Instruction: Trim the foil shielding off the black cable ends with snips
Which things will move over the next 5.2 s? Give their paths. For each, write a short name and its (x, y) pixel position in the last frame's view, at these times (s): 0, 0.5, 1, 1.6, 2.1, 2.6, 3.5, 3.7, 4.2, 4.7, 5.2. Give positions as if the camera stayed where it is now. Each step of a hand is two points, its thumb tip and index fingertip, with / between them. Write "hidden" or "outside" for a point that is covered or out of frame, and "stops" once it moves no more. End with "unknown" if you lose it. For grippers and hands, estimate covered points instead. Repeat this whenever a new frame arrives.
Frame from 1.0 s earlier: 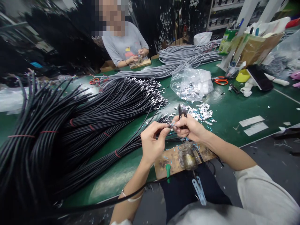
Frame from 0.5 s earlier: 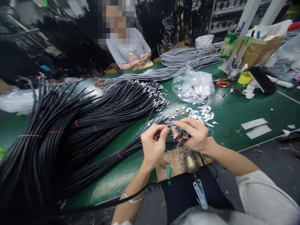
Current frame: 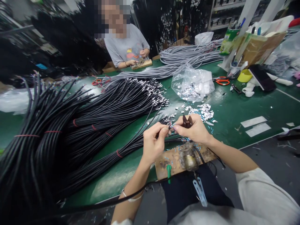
black thread snips: (187, 122) (188, 122) (187, 126) (183, 129) (185, 122) (180, 128) (182, 127) (182, 123) (180, 119) (181, 122) (188, 131)
black cable: (160, 133) (159, 133) (158, 132) (157, 133) (156, 132) (152, 134) (152, 134) (153, 133) (157, 133) (160, 133) (157, 133)
left hand: (167, 127)/(170, 135) (169, 130)/(170, 134) (167, 130)/(166, 130) (171, 129)/(170, 134) (170, 131)/(166, 133) (158, 129)/(159, 130) (160, 127)/(164, 138) (165, 127)/(166, 132) (171, 128)/(169, 130) (169, 127)/(170, 130) (167, 127)/(168, 132)
right hand: (172, 127)/(172, 132) (173, 123)/(172, 123) (173, 126)/(170, 126) (174, 129)/(171, 122) (172, 122)/(172, 122) (170, 127)/(162, 125) (171, 126)/(165, 124) (170, 125)/(169, 123) (170, 125)/(172, 127) (172, 122)/(175, 124) (175, 127)/(172, 126)

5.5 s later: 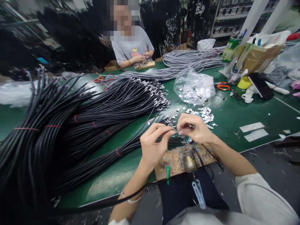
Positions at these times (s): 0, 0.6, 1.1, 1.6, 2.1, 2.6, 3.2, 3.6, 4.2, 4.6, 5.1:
black thread snips: (189, 127) (187, 126) (190, 126) (188, 124) (187, 124) (191, 117) (185, 128) (187, 129) (189, 115) (189, 117) (189, 119)
left hand: (171, 130)/(173, 130) (170, 130)/(172, 137) (165, 125)/(167, 136) (169, 128)/(171, 131) (172, 129)/(172, 127) (170, 126)/(170, 137) (170, 126)/(171, 136) (171, 127)/(170, 139) (163, 126)/(163, 126) (161, 124)/(160, 125) (162, 123)/(160, 123)
right hand: (177, 131)/(177, 133) (183, 122)/(184, 124) (176, 126)/(172, 126) (178, 124)/(174, 124) (180, 125)/(178, 125) (176, 124)/(175, 123) (175, 129)/(171, 126) (178, 129)/(172, 128) (184, 116)/(177, 116) (180, 140)/(180, 142) (180, 140)/(178, 140)

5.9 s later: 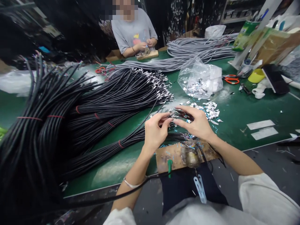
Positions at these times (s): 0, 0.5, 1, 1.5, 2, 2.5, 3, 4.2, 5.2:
black thread snips: (186, 115) (184, 119) (186, 120) (186, 120) (186, 119) (187, 119) (196, 112) (188, 118) (186, 114)
black cable: (163, 121) (161, 122) (161, 122) (161, 123) (163, 122) (164, 125) (172, 128) hidden hidden
left hand: (170, 119)/(171, 115) (171, 119)/(169, 119) (171, 119)/(169, 119) (170, 119)/(169, 121) (169, 117)/(171, 124) (179, 122)/(175, 127) (177, 123)/(179, 127) (177, 123)/(172, 123) (167, 118)/(164, 122)
right hand: (175, 119)/(174, 109) (176, 118)/(171, 114) (176, 118)/(172, 115) (176, 118)/(171, 115) (175, 122)/(173, 115) (182, 121)/(176, 115) (185, 111)/(185, 107) (178, 118)/(176, 118) (177, 116)/(174, 111)

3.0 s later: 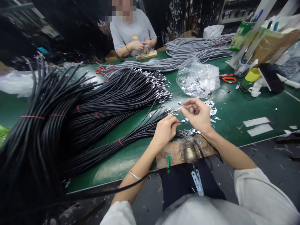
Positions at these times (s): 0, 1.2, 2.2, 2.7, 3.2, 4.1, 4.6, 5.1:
black thread snips: (192, 110) (185, 116) (183, 111) (184, 117) (184, 117) (186, 114) (181, 110) (199, 98)
left hand: (175, 121)/(177, 125) (174, 120)/(170, 121) (165, 116)/(162, 120) (164, 116)/(162, 120) (164, 116)/(162, 120) (165, 114)/(167, 125) (172, 118)/(171, 120) (171, 117)/(172, 123)
right hand: (182, 110)/(182, 105) (175, 116)/(174, 116) (175, 114)/(171, 110) (174, 114)/(167, 115) (173, 114)/(167, 115) (177, 112)/(173, 112) (173, 113)/(176, 118) (187, 98)/(187, 104)

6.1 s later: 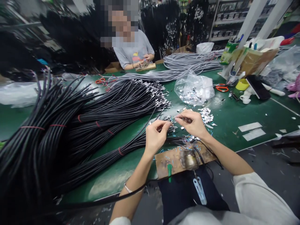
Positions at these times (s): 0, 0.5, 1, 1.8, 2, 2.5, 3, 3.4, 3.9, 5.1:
black thread snips: (185, 119) (186, 118) (185, 123) (183, 125) (183, 125) (183, 125) (183, 124) (185, 116) (181, 131) (183, 124)
left hand: (170, 123)/(171, 125) (173, 124)/(172, 127) (171, 122)/(170, 126) (172, 124)/(169, 127) (173, 125)/(170, 128) (173, 126)/(170, 128) (175, 128)/(172, 129) (171, 125)/(169, 129) (169, 124)/(168, 127) (168, 123)/(165, 126)
right hand: (175, 120)/(174, 120) (177, 120)/(176, 122) (177, 123)/(174, 123) (176, 124)/(173, 123) (177, 123)/(174, 122) (177, 125)/(173, 123) (176, 124)/(174, 124) (171, 123)/(174, 123) (173, 129)/(172, 129) (172, 123)/(169, 120)

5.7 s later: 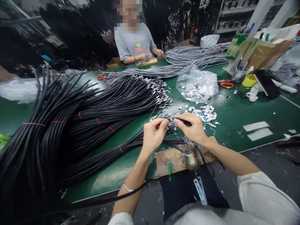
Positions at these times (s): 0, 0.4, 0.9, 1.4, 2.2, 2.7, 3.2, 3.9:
black thread snips: (185, 122) (187, 121) (185, 126) (185, 116) (185, 115) (190, 117) (187, 114) (186, 123)
left hand: (168, 120)/(170, 125) (169, 122)/(166, 125) (171, 123)/(169, 127) (175, 126)/(172, 126) (175, 124)/(172, 128) stops
right hand: (174, 121)/(172, 119) (175, 121)/(176, 122) (177, 125)/(175, 123) (174, 123)/(177, 124) (176, 117)/(180, 121) (177, 119)/(175, 120) stops

